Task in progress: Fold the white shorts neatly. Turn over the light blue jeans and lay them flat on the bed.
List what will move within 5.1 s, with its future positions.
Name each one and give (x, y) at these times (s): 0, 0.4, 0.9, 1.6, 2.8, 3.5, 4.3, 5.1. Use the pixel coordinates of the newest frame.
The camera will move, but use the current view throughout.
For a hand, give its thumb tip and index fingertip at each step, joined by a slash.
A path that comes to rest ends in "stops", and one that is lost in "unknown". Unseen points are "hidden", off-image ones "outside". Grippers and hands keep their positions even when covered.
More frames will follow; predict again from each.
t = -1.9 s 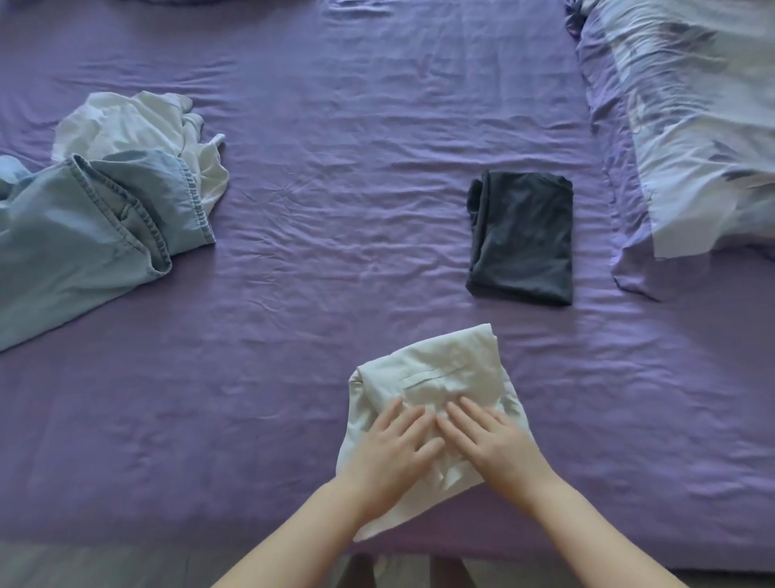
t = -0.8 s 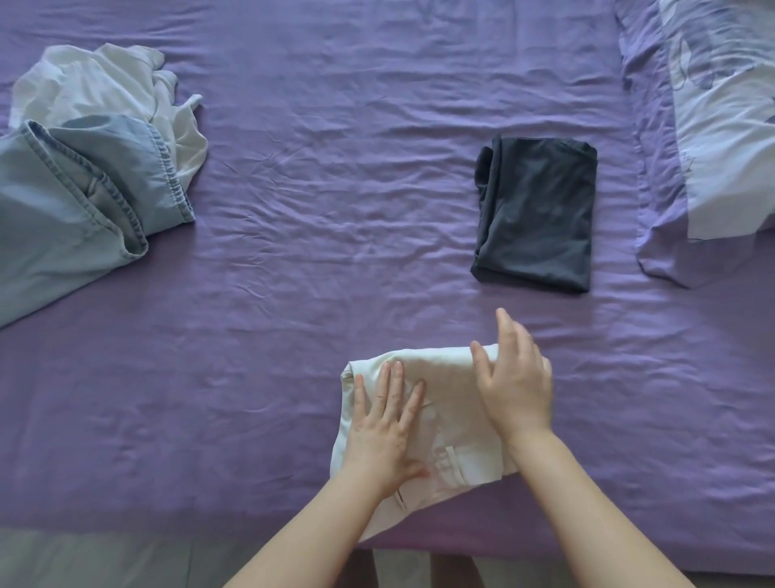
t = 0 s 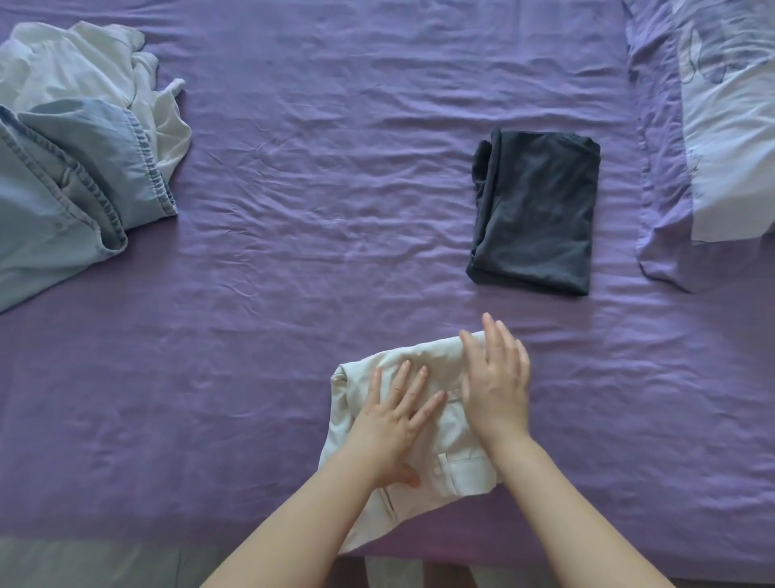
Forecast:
white shorts: (414, 430) (422, 427) (423, 433) (563, 390) (502, 347) stops
light blue jeans: (67, 194) (67, 194) (67, 194) (67, 194) (67, 194) (67, 194) (119, 238) (83, 220)
left hand: (423, 468)/(444, 382) (427, 460)/(401, 386) (401, 398)/(375, 346) (561, 414)/(559, 342) (208, 398)/(199, 361) outside outside outside
right hand: (474, 369)/(467, 336) (429, 390)/(432, 358) (484, 398)/(493, 344) (569, 390)/(578, 357) (251, 373)/(311, 398) outside outside outside

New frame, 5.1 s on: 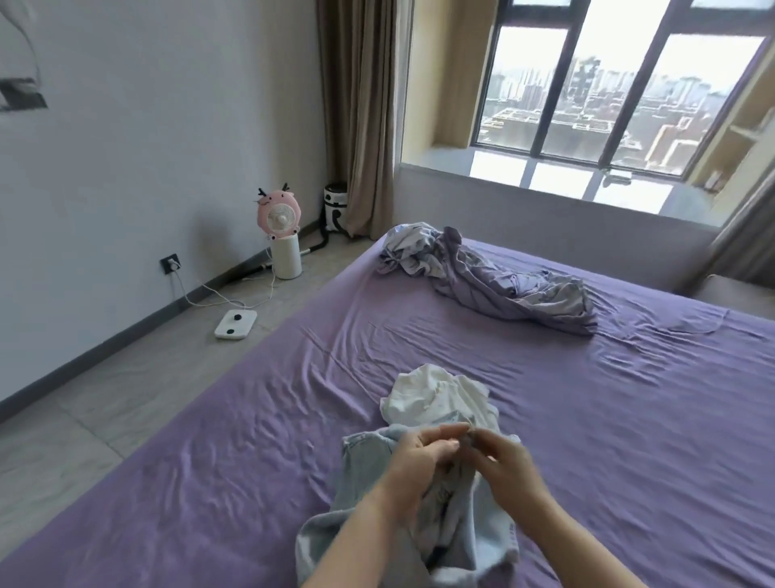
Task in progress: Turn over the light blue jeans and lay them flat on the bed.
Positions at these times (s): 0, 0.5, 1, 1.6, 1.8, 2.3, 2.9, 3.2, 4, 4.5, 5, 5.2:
light blue jeans: (418, 509) outside outside outside outside outside outside outside hidden outside outside outside
left hand: (452, 450)/(472, 436) outside/(604, 552) outside outside outside unknown
right hand: (458, 451)/(453, 444) outside outside outside outside unknown

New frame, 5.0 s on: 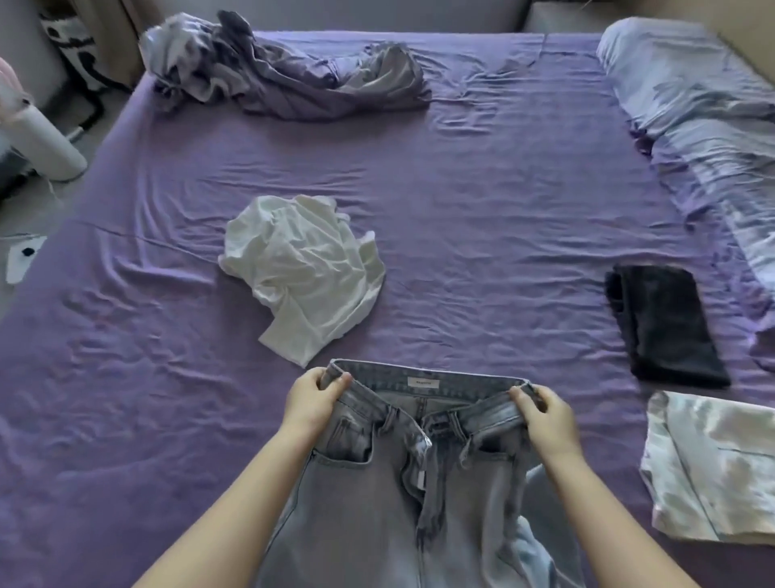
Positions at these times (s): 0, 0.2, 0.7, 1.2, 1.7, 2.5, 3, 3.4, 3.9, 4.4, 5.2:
left hand: (351, 374)/(342, 387) (357, 371)/(351, 379) (403, 455)/(410, 427) (419, 471)/(409, 430) (401, 476)/(413, 452) (410, 464)/(410, 450) (412, 510)/(410, 489) (420, 486)/(425, 479) (425, 508)/(420, 487) (421, 486)/(417, 484) (414, 411)/(415, 410)
right hand: (512, 389)/(512, 396) (494, 383)/(496, 390) (440, 431)/(417, 393) (453, 421)/(445, 383) (457, 396)/(461, 390) (418, 525)/(446, 481) (419, 527)/(445, 482) (419, 526)/(444, 483) (421, 522)/(445, 481) (430, 495)/(440, 481) (418, 531)/(438, 484)

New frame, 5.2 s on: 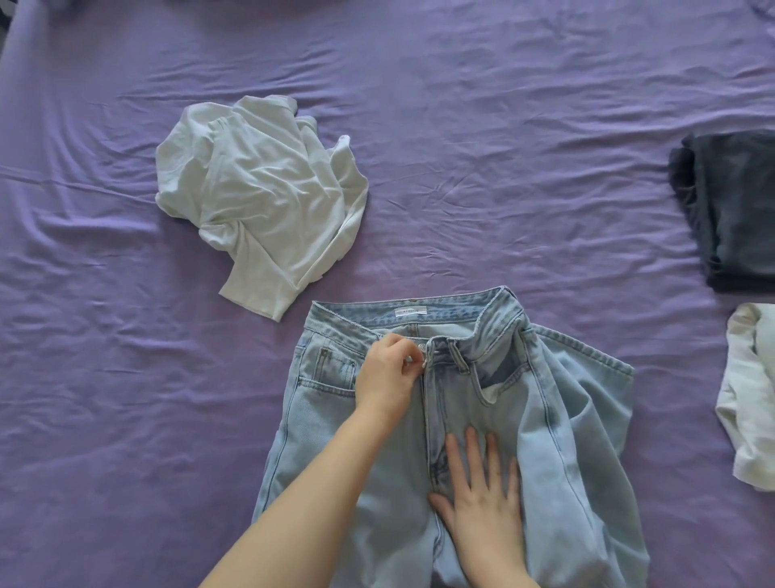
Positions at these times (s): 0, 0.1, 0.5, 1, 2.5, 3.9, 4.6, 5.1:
light blue jeans: (442, 449) (441, 446) (452, 438) (441, 430) (447, 443) (432, 394) hidden hidden
left hand: (417, 363)/(419, 362) (414, 359)/(416, 358) (413, 350)/(411, 323) (417, 337)/(410, 344) (429, 329)/(416, 344) (343, 314)/(321, 317) unknown
right hand: (434, 501)/(455, 443) (435, 499)/(456, 441) (435, 382)/(429, 359) (431, 358)/(431, 345) (438, 342)/(429, 315) (489, 326)/(510, 305) unknown

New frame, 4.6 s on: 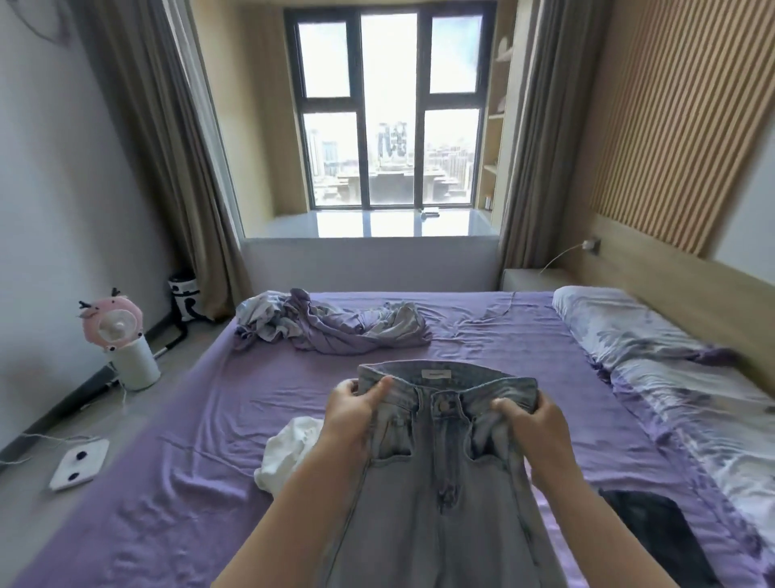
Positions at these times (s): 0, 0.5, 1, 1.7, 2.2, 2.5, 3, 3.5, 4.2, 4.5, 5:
light blue jeans: (446, 485) (439, 406) (458, 351) (403, 353) (387, 417) (367, 433) (354, 417) (363, 424) (412, 451) (406, 433) (415, 451)
left hand: (393, 383)/(384, 390) (454, 240)/(437, 241) (460, 118)/(468, 118) (360, 155)/(366, 155) (345, 287)/(378, 280) (331, 254)/(360, 253) (331, 233)/(355, 229) (351, 242)/(374, 246) (412, 384)/(416, 366) (384, 336)/(400, 336) (397, 346)/(414, 344)
right hand: (494, 400)/(501, 403) (442, 264)/(474, 251) (475, 120)/(429, 103) (430, 255)/(456, 226) (378, 338)/(400, 297) (368, 384)/(385, 364) (410, 433)/(402, 428) (404, 393)/(413, 358) (428, 443)/(431, 406) (465, 507)/(460, 487) (451, 452)/(431, 445)

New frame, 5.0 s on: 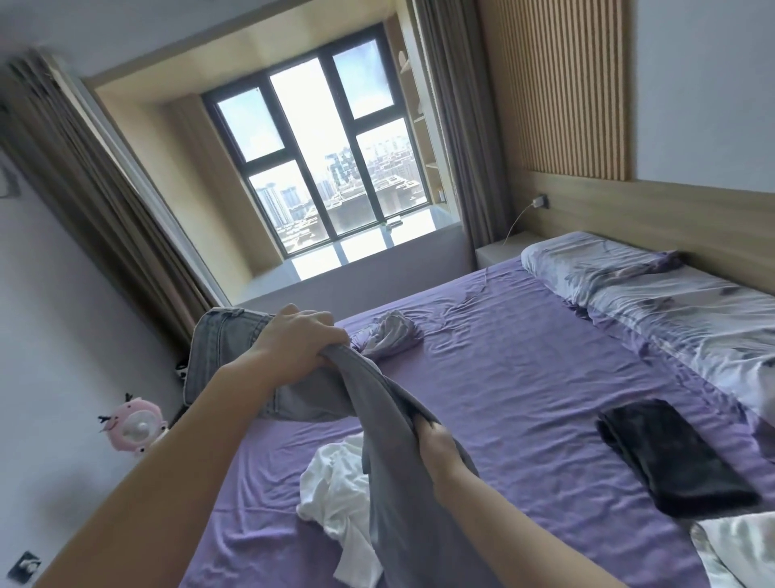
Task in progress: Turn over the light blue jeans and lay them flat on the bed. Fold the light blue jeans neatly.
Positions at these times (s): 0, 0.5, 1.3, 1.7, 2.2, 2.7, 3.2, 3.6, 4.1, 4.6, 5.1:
light blue jeans: (381, 424) (360, 434) (379, 418) (402, 478) outside outside outside outside outside outside outside
left hand: (337, 348)/(351, 342) (303, 362)/(316, 358) (299, 360)/(313, 349) (340, 445)/(334, 423) (370, 578)/outside outside outside outside outside outside outside
right hand: (415, 416)/(402, 418) (390, 434)/(389, 428) (419, 379)/(419, 362) (440, 423)/(436, 412) (438, 528)/(435, 524) outside outside outside outside outside outside

